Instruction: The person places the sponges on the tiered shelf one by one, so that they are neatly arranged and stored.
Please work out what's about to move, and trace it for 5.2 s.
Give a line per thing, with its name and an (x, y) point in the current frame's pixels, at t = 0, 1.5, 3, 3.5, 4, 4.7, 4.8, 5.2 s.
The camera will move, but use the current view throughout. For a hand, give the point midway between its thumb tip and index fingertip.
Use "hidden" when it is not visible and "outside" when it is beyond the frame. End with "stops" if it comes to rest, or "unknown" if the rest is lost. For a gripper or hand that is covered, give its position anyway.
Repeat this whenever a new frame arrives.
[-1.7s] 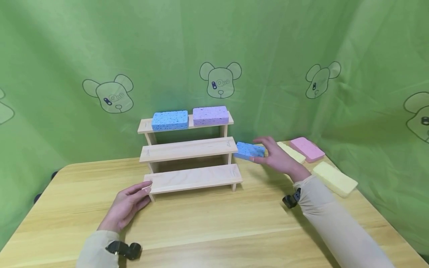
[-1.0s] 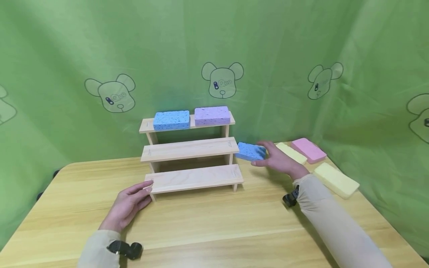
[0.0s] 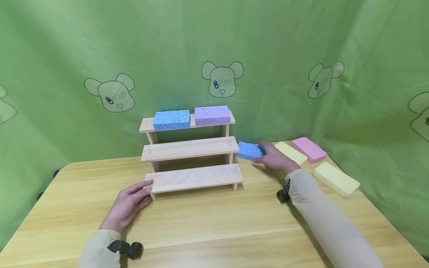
blue sponge: (251, 150) (255, 153) (265, 151) (269, 152) (271, 152) (270, 149) (269, 148) (267, 147)
right hand: (264, 152) (273, 152) (285, 152) (289, 153) (291, 152) (291, 150) (290, 149) (288, 146)

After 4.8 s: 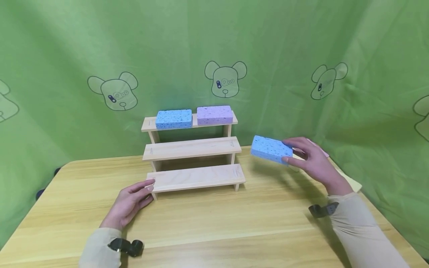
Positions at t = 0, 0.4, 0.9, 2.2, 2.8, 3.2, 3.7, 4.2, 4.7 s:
blue sponge: (271, 149) (270, 147) (262, 145) (248, 146) (245, 147) (240, 148) (233, 148) (227, 148) (220, 149)
right hand: (292, 150) (291, 147) (284, 144) (270, 146) (267, 147) (262, 148) (255, 147) (248, 146) (241, 147)

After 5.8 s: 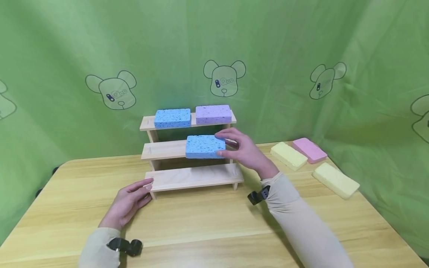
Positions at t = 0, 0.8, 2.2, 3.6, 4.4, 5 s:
blue sponge: (205, 147) (197, 148) (180, 149) (174, 148) stops
right hand: (227, 144) (219, 146) (202, 146) (206, 144) (236, 147) (264, 151)

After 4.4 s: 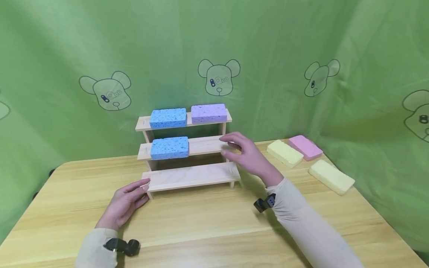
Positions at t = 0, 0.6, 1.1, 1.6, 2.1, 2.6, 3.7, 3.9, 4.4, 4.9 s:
right hand: (232, 146) (260, 149) (278, 155) (290, 156) (300, 155) stops

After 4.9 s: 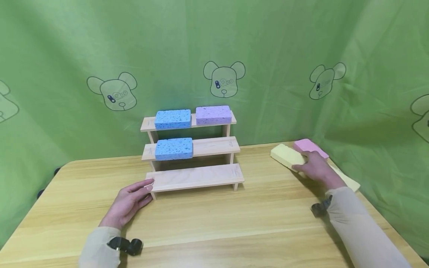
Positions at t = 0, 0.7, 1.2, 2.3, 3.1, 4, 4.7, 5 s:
yellow sponge: (288, 156) (284, 158) (282, 156) (276, 152) (273, 150) (264, 147) (255, 148) (251, 147)
right hand: (305, 161) (302, 161) (302, 157) (297, 153) (293, 151) (285, 147) (275, 147) (271, 146)

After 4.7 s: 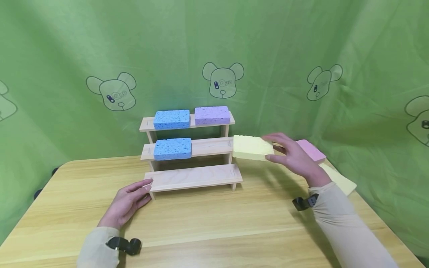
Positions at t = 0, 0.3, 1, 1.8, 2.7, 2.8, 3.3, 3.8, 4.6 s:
yellow sponge: (253, 147) (249, 146) (241, 146) (228, 147) (220, 145) stops
right hand: (273, 147) (269, 146) (262, 145) (249, 145) (240, 143) (240, 143) (238, 142) (237, 142) (250, 139)

